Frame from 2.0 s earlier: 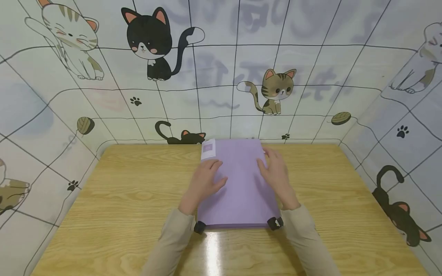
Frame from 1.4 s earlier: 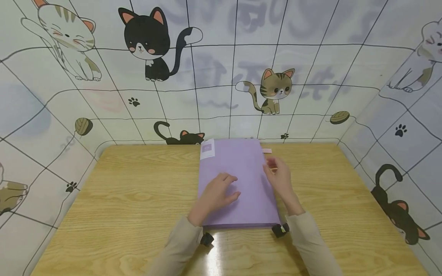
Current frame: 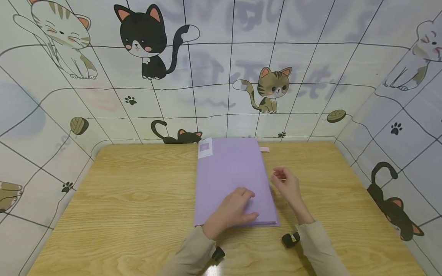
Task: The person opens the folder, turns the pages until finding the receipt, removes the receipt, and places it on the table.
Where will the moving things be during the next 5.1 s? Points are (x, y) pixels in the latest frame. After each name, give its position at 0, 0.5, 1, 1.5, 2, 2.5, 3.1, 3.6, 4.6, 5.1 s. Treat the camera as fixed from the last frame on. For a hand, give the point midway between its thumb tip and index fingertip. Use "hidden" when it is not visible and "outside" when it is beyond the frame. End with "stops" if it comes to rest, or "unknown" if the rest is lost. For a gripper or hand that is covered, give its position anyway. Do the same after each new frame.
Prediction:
purple folder: (233, 181) (233, 181) (233, 181) (234, 180) (234, 179) (233, 178) (231, 177) (229, 180) (218, 181) (203, 181)
left hand: (258, 206) (261, 214) (261, 213) (262, 212) (259, 209) (254, 205) (242, 200) (231, 199) (184, 196) (142, 191)
right hand: (277, 173) (276, 175) (276, 176) (276, 175) (270, 177) (263, 179) (259, 179) stops

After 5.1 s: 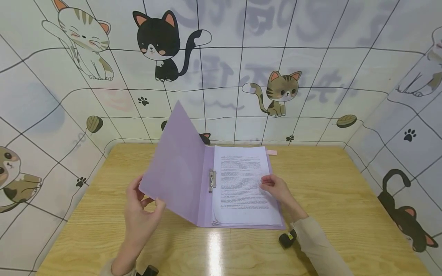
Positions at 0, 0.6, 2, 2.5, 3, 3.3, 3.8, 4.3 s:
left hand: (153, 187) (129, 197) (131, 219) (134, 218) (151, 212) (158, 209) (174, 201) (181, 200)

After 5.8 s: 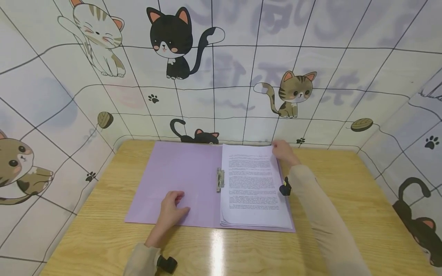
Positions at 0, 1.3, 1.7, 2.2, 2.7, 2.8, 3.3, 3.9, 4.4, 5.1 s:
printed white page: (252, 183) (252, 182) (252, 181) (253, 180) (252, 179) (252, 178) (249, 176) (245, 174) (241, 172) (235, 169)
left hand: (189, 202) (189, 202) (189, 202) (189, 202) (189, 202) (189, 202) (189, 201) (189, 196) (200, 196) (229, 199)
right hand: (276, 148) (275, 148) (276, 154) (274, 162) (273, 164) (272, 164) (266, 159) (255, 154) (246, 151) (235, 150)

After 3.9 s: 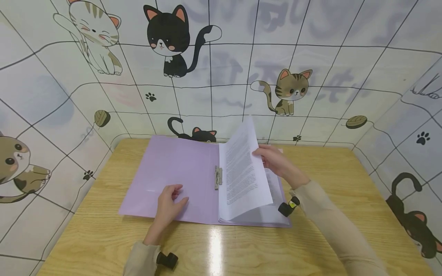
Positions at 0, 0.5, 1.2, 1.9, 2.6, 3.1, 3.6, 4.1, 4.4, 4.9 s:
printed white page: (242, 171) (239, 169) (232, 167) (225, 164) (215, 169) (204, 173) (200, 176) stops
left hand: (187, 193) (198, 193) (227, 195) (227, 187) (200, 185) (182, 187) (175, 193) (173, 198) (172, 200) (172, 202)
right hand: (252, 152) (243, 149) (233, 147) (225, 151) (227, 151) (236, 153) (247, 151) (257, 149) (259, 150) (265, 144)

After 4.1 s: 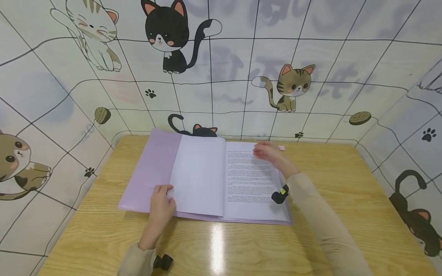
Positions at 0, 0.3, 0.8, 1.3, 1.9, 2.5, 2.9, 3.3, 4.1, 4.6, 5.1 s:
printed white page: (253, 180) (253, 180) (253, 180) (253, 180) (253, 180) (253, 180) (249, 177) (250, 176) (250, 174) (250, 172) (247, 170)
right hand: (258, 146) (260, 147) (267, 142) (273, 134) (275, 134) (274, 136) (273, 138) (272, 140) (271, 147) (269, 152) (266, 155)

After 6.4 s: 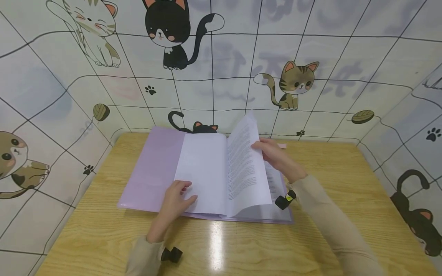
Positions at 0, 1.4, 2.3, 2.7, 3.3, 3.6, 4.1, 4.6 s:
printed white page: (244, 167) (237, 163) (223, 165) (212, 168) (202, 171) (200, 173) stops
left hand: (196, 191) (237, 189) (213, 185) (196, 185) (180, 191) (178, 193) (179, 201) (178, 202)
right hand: (252, 145) (237, 143) (235, 146) (239, 147) (250, 147) (257, 144) (267, 142) (272, 141)

